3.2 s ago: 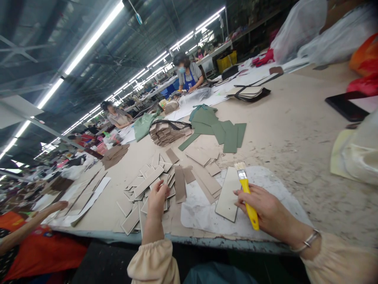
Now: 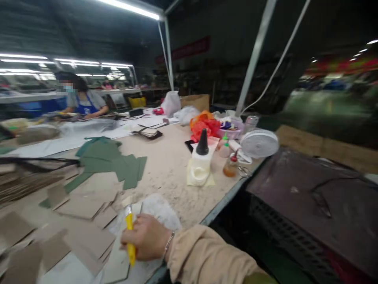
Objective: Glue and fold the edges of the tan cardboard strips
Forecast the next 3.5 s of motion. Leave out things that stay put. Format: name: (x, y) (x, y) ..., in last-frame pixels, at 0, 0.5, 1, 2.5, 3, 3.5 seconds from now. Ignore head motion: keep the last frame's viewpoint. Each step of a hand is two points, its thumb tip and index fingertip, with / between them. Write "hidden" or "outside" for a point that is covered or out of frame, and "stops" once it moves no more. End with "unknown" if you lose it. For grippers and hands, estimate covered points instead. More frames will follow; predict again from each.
yellow-handled glue brush: (130, 234) (146, 213) (142, 228) (303, 195) (292, 229) (299, 186)
tan cardboard strip: hidden hidden (122, 232) (287, 196) (321, 210) (321, 210)
tan cardboard strip: hidden hidden hidden (259, 233) (262, 212) (274, 182)
right hand: (127, 247)/(132, 241) (126, 234)/(134, 223) (124, 262)/(129, 233) (294, 208)/(294, 204) (283, 244)/(283, 237) (290, 198)/(290, 194)

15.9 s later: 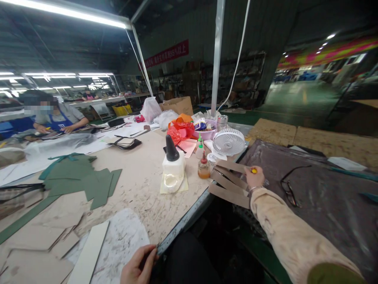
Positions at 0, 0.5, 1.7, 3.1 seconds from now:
yellow-handled glue brush: (254, 170) (255, 170) (239, 126) (243, 131)
right hand: (245, 168)/(251, 169) (245, 167)/(250, 169) (223, 132)/(233, 128) (226, 136)/(234, 132)

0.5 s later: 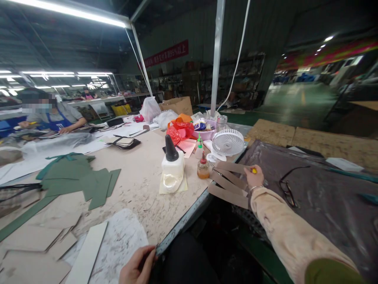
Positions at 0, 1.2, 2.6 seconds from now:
yellow-handled glue brush: (254, 170) (239, 127) (243, 132)
right hand: (245, 168)/(250, 169) (223, 133)/(233, 129) (226, 137)/(234, 133)

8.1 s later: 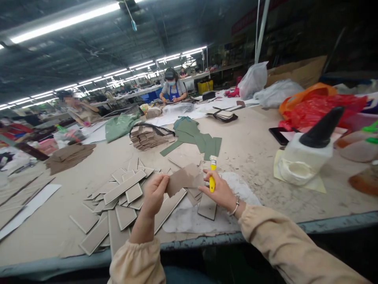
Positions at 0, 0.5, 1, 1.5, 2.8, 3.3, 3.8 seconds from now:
yellow-handled glue brush: (213, 174) (230, 169) (235, 178) (275, 173) hidden hidden hidden
tan cardboard strip: (185, 179) (208, 179) (220, 182) (233, 178) outside outside outside
tan cardboard strip: hidden (192, 191) (211, 193) (209, 217) hidden hidden (235, 209)
right hand: (200, 185)/(206, 179) (220, 175)/(223, 177) (226, 184)/(227, 187) (257, 180)/(257, 184) unknown

